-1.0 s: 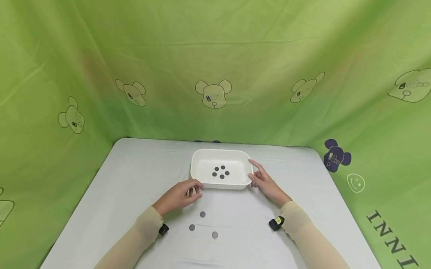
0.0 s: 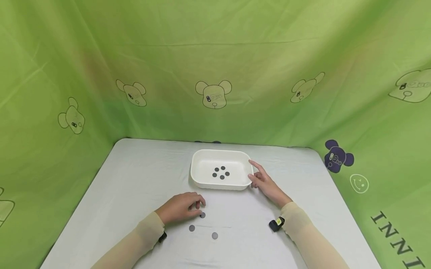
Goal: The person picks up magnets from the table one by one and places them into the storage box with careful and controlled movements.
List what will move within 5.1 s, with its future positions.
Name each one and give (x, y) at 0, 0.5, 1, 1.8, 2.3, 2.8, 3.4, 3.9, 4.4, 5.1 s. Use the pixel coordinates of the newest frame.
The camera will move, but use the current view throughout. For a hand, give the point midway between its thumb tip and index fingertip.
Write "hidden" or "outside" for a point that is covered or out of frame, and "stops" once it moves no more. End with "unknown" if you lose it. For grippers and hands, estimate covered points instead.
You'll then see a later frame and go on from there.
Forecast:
round gray magnet: (203, 215) (203, 215) (203, 215) (204, 216) (204, 217) (204, 216) (205, 203) (204, 187) (205, 178) (211, 171)
left hand: (214, 209) (215, 214) (213, 215) (215, 216) (215, 217) (215, 215) (216, 203) (214, 187) (216, 178) (223, 172)

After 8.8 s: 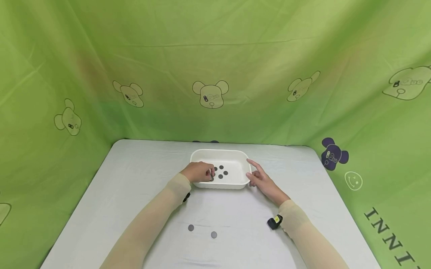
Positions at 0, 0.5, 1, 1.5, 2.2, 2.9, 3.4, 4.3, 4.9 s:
left hand: (223, 177) (225, 174) (224, 170) (218, 175) (207, 186) (202, 200) (201, 213) (203, 224) (202, 227)

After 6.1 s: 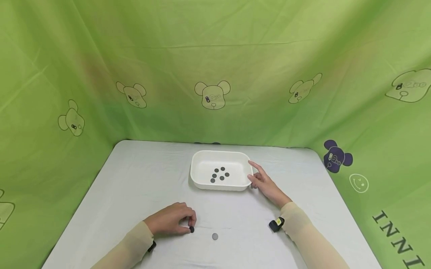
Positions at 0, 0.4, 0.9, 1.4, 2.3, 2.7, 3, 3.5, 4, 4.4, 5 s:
round gray magnet: (192, 229) (193, 230) (193, 227) (194, 211) (200, 185) (204, 174) (206, 168) (209, 162) (210, 161) (211, 161) (213, 164)
left hand: (202, 229) (203, 229) (204, 226) (204, 211) (210, 185) (214, 175) (216, 168) (219, 162) (221, 161) (222, 161) (223, 164)

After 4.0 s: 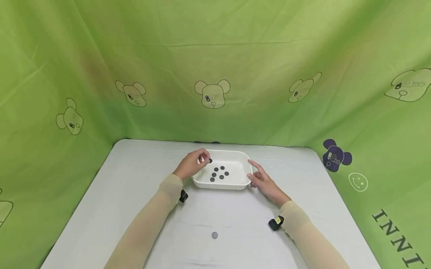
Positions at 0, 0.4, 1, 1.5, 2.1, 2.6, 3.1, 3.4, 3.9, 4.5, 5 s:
round gray magnet: (210, 161) (211, 161) (212, 164) (212, 168) stops
left hand: (221, 160) (222, 160) (223, 164) (222, 167) (222, 168) (221, 168) (221, 168) (221, 168) (222, 165) (224, 165) (223, 169)

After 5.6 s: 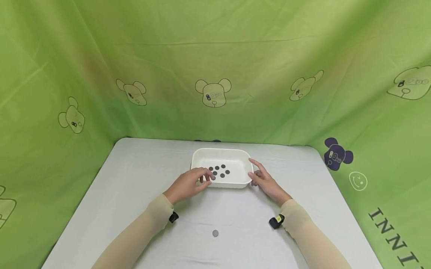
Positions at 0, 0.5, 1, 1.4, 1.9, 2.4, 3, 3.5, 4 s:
left hand: (223, 181) (221, 195) (225, 210) (228, 220) (230, 230) (228, 233) stops

